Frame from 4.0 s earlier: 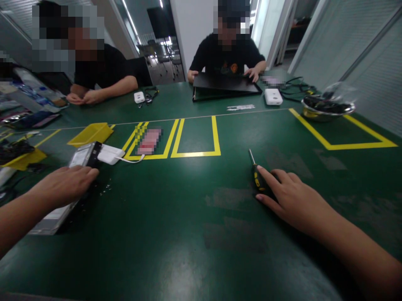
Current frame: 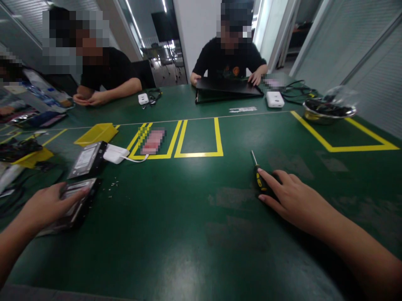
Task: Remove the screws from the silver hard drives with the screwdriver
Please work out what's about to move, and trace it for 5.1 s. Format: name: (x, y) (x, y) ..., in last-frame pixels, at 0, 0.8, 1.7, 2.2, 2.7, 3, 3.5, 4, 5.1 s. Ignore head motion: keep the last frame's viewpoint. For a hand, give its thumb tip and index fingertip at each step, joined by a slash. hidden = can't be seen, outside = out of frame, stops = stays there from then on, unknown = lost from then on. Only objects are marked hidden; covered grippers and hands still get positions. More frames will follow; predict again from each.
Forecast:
silver hard drive with white label: (87, 160) (99, 144) (205, 200) (215, 203) (215, 203) (215, 203) (214, 204) (213, 203) (211, 201)
left hand: (87, 184)/(67, 187) (110, 153)/(88, 145) (218, 237)/(203, 194) (188, 217)/(191, 195) (113, 192)/(115, 187) (113, 190)/(115, 187) (116, 183)/(113, 189) (127, 172)/(119, 178) (192, 171)/(197, 176)
right hand: (260, 193)/(259, 169) (262, 194)/(260, 169) (261, 193)/(260, 169) (261, 194)/(259, 170) (261, 192)/(259, 170) (245, 227)/(232, 194) (238, 231)/(219, 211) (233, 232)/(220, 213) (210, 216)/(212, 194)

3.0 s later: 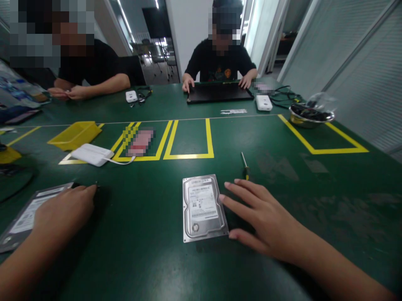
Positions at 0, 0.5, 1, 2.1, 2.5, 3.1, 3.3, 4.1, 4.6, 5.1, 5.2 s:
left hand: (92, 196)/(95, 193) (95, 189)/(92, 196) (108, 177)/(99, 184) (180, 174)/(186, 180) (177, 173)/(185, 179) (179, 173)/(180, 176) (181, 172)/(180, 171) (184, 172)/(186, 170) (183, 172)/(184, 172) (184, 175)/(187, 174) (183, 175)/(186, 174)
right hand: (234, 232)/(221, 198) (227, 235)/(208, 216) (222, 237)/(209, 218) (198, 222)/(201, 198) (191, 213)/(194, 181) stops

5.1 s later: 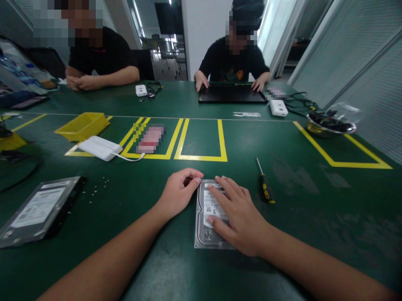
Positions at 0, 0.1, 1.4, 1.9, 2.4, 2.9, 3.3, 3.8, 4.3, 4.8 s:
black and yellow screwdriver: (264, 186) (264, 186) (264, 186) (264, 186) (264, 186) (264, 186) (262, 174) (262, 174) (264, 174) (272, 170)
left hand: (200, 179)/(202, 177) (199, 179)/(201, 178) (200, 179)/(202, 179) (201, 181)/(203, 181) (201, 180)/(201, 180) (201, 180)/(201, 181) (200, 182)/(199, 178) (198, 180)/(201, 179) (199, 180)/(201, 181) (205, 192)/(199, 183)
right hand: (211, 218)/(208, 189) (212, 218)/(208, 188) (213, 216)/(208, 187) (213, 217)/(208, 188) (214, 217)/(208, 188) (234, 193)/(233, 187) (261, 178)/(266, 180) (259, 188)/(259, 185) (261, 187)/(261, 185) (268, 172)/(277, 174)

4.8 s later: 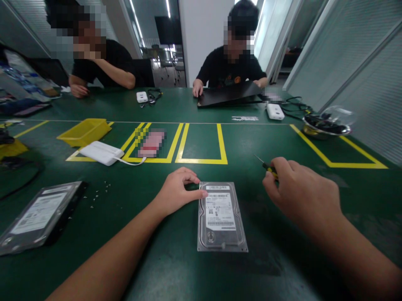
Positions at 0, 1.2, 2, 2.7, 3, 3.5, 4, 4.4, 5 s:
black and yellow screwdriver: (272, 171) hidden (226, 148) (216, 159) (208, 160) (209, 154) stops
left hand: (207, 194)/(201, 185) (212, 197)/(202, 185) (211, 194)/(201, 186) (196, 183)/(201, 187) stops
right hand: (269, 173)/(277, 175) (264, 101)/(262, 118) (230, 113)/(216, 126) (206, 138)/(204, 139) (204, 140)/(201, 142) (207, 136)/(205, 142) (207, 137)/(206, 142) (206, 139)/(204, 143) (204, 141)/(204, 144)

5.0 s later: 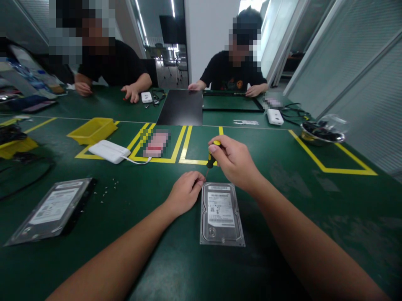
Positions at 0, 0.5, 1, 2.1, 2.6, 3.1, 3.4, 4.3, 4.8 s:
black and yellow screwdriver: (212, 157) (211, 158) (206, 161) (208, 162) stops
right hand: (210, 146)/(208, 148) (208, 148)/(206, 148) (206, 155)/(200, 148) (216, 152)/(203, 152) (210, 153)/(201, 149) (207, 156)/(203, 155) (210, 154)/(204, 153) (210, 155)/(204, 156) (207, 158)/(207, 159)

